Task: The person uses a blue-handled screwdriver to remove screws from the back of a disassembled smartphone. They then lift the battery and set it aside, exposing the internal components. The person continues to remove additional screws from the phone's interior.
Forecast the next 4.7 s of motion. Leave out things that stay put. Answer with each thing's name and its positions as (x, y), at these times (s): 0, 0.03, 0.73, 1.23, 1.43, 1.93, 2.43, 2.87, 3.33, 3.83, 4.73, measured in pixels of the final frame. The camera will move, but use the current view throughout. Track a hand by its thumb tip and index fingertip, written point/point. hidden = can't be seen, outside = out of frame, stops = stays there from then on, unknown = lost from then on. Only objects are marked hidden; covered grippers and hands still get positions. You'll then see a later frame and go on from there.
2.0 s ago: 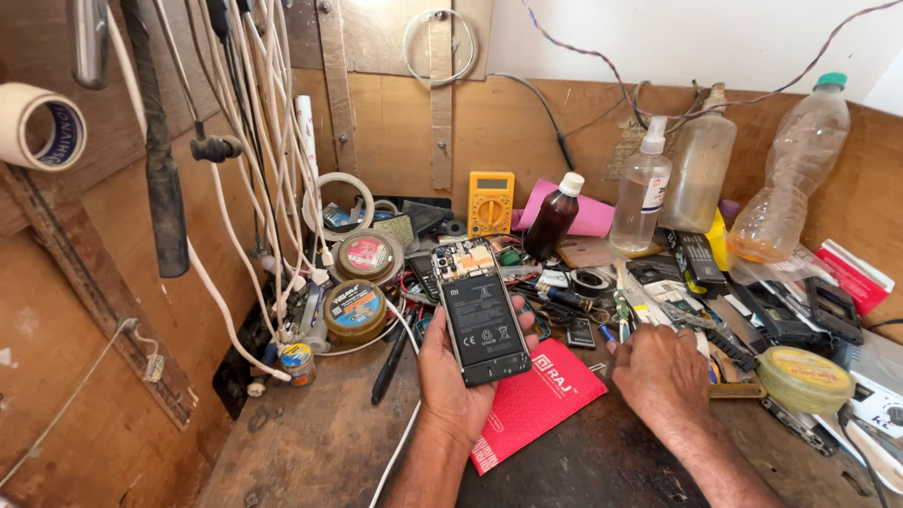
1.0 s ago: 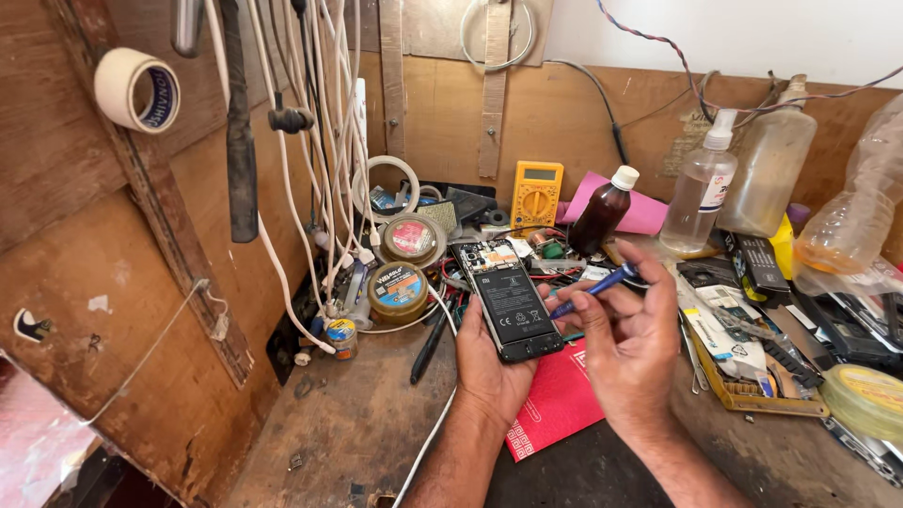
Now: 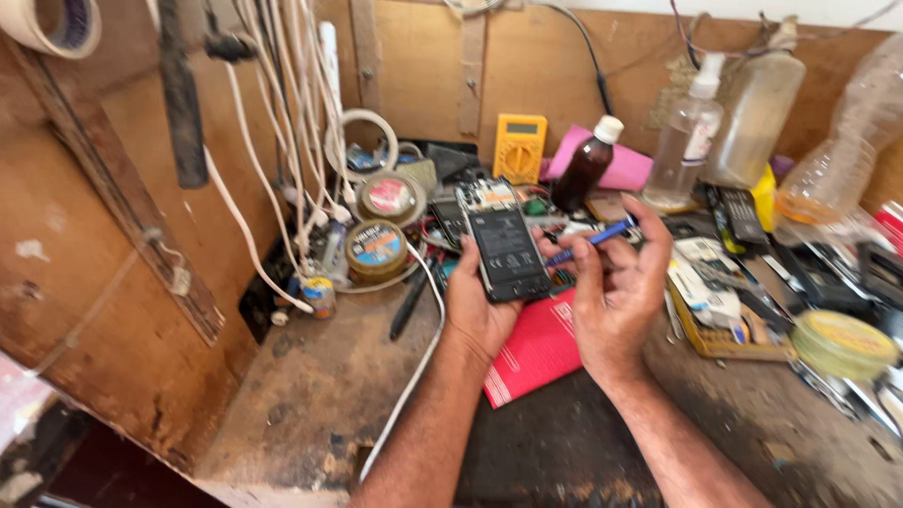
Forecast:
blue-handled screwdriver: (588, 243) (586, 240) (570, 248) (561, 248) (555, 249) (553, 247) (561, 243) (559, 246) (559, 241) (554, 238) (562, 245)
left hand: (460, 231)/(520, 217) (459, 231)/(521, 218) (464, 235)/(517, 222) (465, 235)/(519, 223) (466, 235)/(517, 222) (458, 235)/(515, 218) (463, 237)/(516, 222) (464, 240)/(516, 225) (461, 237)/(517, 226) (464, 235)/(519, 219) (522, 258)/(514, 233)
right hand: (580, 239)/(625, 198) (580, 240)/(625, 200) (561, 249)/(599, 206) (543, 255)/(583, 209) (540, 258)/(576, 201) (530, 267)/(567, 207) (539, 253)/(568, 205) (545, 246)/(563, 202) (559, 240)/(578, 192) (538, 252)/(566, 197) (545, 248)/(571, 196)

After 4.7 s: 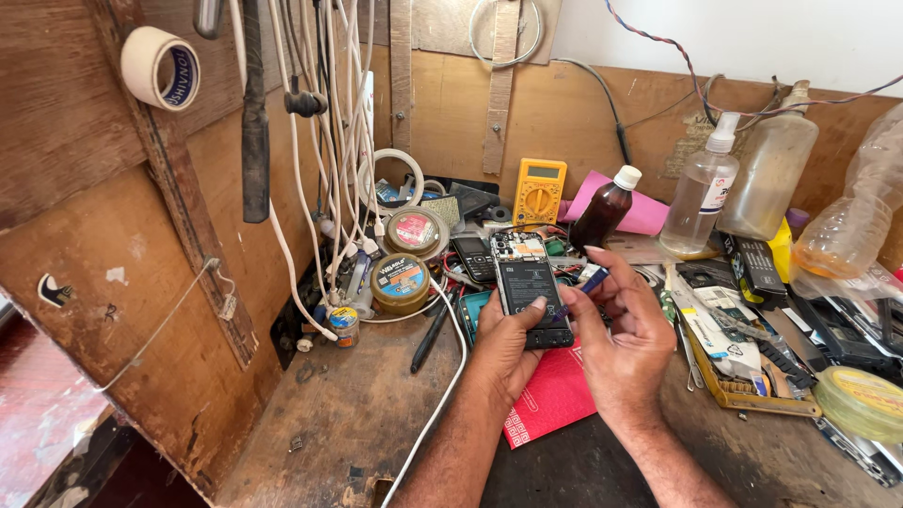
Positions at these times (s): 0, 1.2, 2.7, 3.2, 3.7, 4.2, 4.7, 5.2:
blue-handled screwdriver: (584, 289) (573, 295) (560, 292) (570, 293) (572, 295) (570, 291) (571, 293) (550, 299)
left hand: (543, 299)/(536, 274) (481, 278)/(531, 267) (477, 280)/(530, 270) (466, 274)/(524, 259) (469, 278)/(528, 268) (475, 275)/(530, 266) stops
right hand: (567, 292)/(594, 244) (567, 302)/(593, 252) (545, 311)/(574, 253) (553, 301)/(586, 250) (570, 294)/(594, 245) (556, 300)/(595, 239) (559, 302)/(605, 243) (538, 315)/(573, 255)

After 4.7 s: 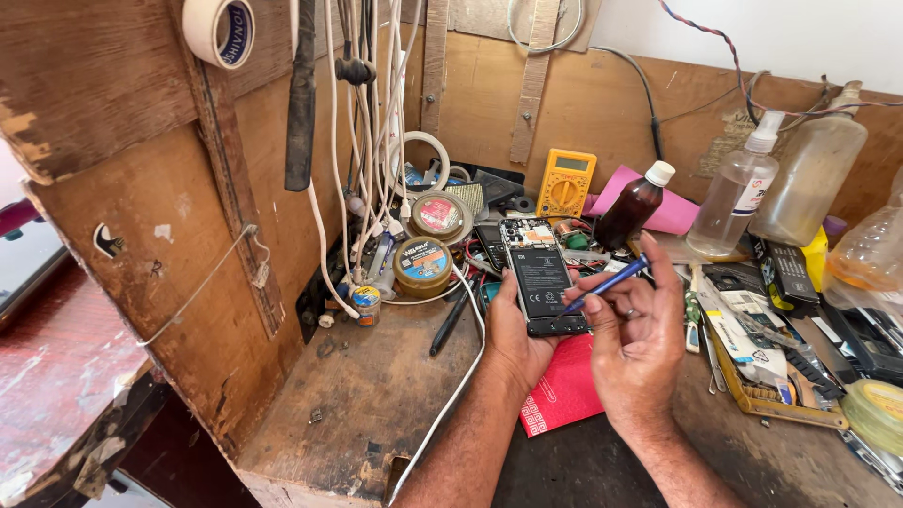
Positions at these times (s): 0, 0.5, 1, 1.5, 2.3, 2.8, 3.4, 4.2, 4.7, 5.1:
blue-handled screwdriver: (604, 286) (582, 292) (570, 294) (576, 289) (580, 290) (584, 289) (578, 285) stops
right hand: (590, 296)/(644, 239) (567, 306)/(610, 249) (547, 307)/(586, 252) (551, 304)/(588, 250) (561, 293)/(595, 243) (577, 296)/(606, 245) (550, 299)/(591, 244) (561, 302)/(605, 237) (567, 300)/(610, 243) (553, 301)/(595, 245)

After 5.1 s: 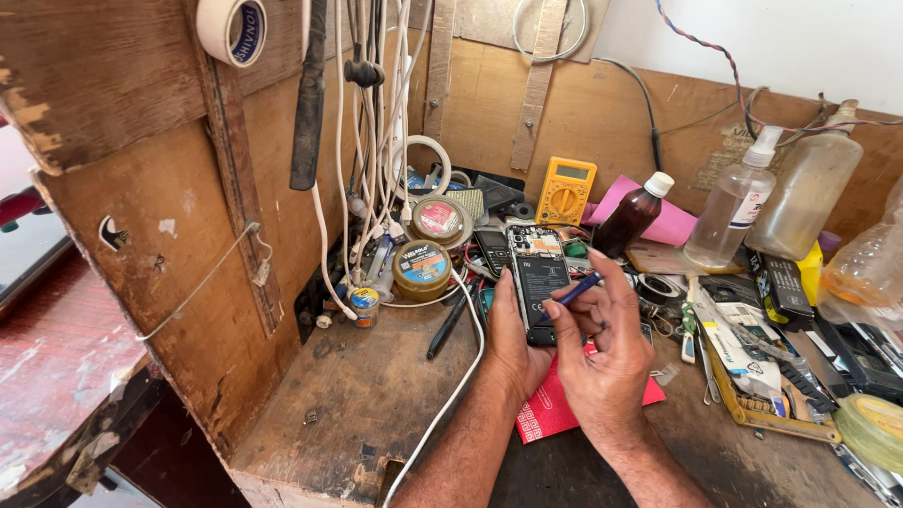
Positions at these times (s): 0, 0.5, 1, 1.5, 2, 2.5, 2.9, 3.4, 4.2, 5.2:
blue-handled screwdriver: (574, 294) (564, 294) (568, 291) (583, 290) (578, 288) (569, 292) (575, 288) (576, 281) (574, 279) (555, 324)
right hand: (553, 308)/(596, 253) (547, 309)/(578, 249) (557, 304)/(591, 246) (572, 294)/(607, 243) (565, 304)/(599, 247) (559, 309)/(586, 248) (564, 299)/(592, 245) (566, 291)/(599, 236) (561, 287)/(592, 232) (543, 335)/(545, 316)

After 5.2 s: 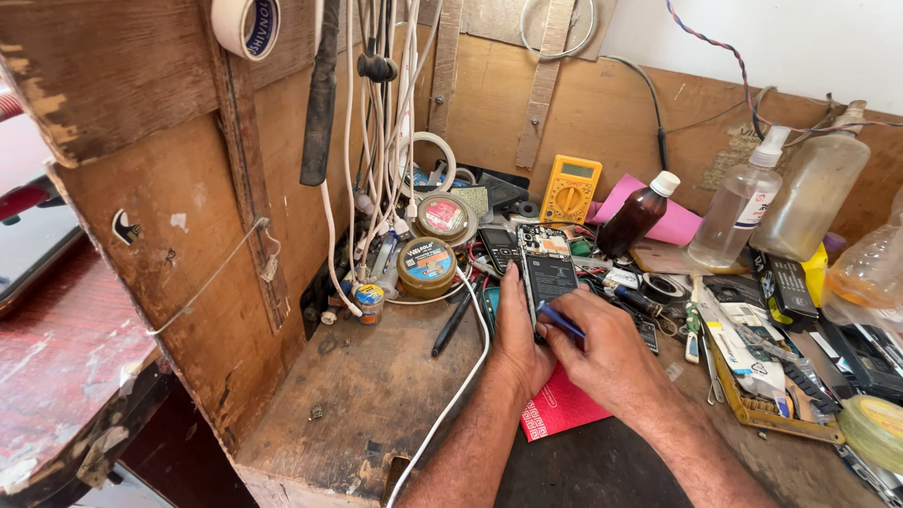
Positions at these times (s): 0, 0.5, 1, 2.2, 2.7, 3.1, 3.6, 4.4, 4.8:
opened black smartphone with battery: (550, 282) (552, 282) (540, 279) (501, 266) (502, 266) (520, 265) stops
blue-handled screwdriver: (560, 322) (551, 319) (632, 288) (571, 304) (578, 307) (642, 273) (643, 279) (638, 285) (636, 287)
left hand: (509, 266)/(564, 263) (507, 268)/(562, 267) (500, 268)/(555, 259) (464, 263)/(509, 241) (464, 267)/(510, 244) (486, 260)/(533, 243) stops
right hand: (548, 333)/(550, 313) (551, 330)/(553, 312) (613, 286)/(620, 297) (564, 314)/(568, 300) (567, 312)/(568, 303) (634, 274)/(624, 265) (636, 276)/(662, 256) (633, 285)/(669, 251) (631, 287)/(670, 253)

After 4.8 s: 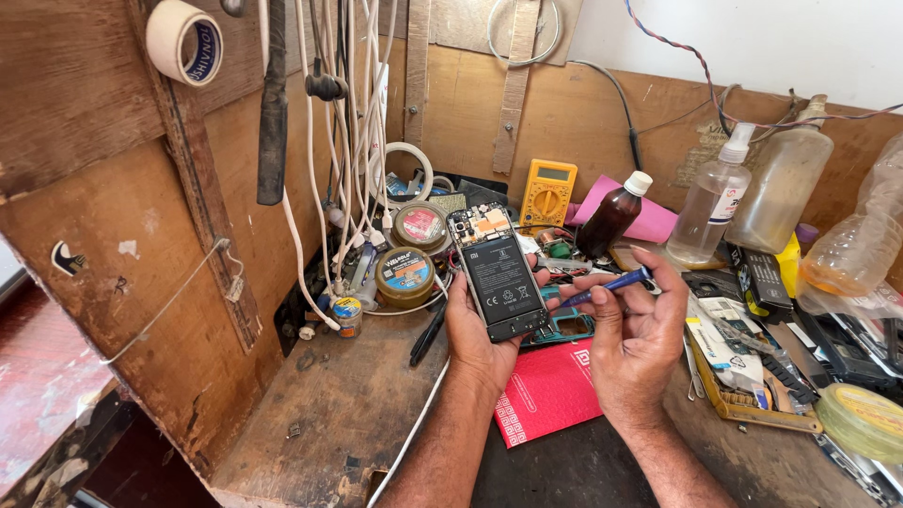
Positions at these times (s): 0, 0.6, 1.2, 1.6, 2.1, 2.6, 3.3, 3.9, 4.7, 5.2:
blue-handled screwdriver: (604, 288) (585, 291) (569, 290) (571, 288) (577, 286) (582, 282) (586, 290) stops
right hand: (599, 288)/(634, 253) (578, 292)/(612, 255) (557, 298)/(582, 249) (555, 293)/(587, 244) (571, 283)/(594, 239) (579, 288)/(598, 241) (578, 281)/(593, 249) (571, 292)/(583, 255) (568, 296)/(597, 246) (574, 281)/(590, 243)

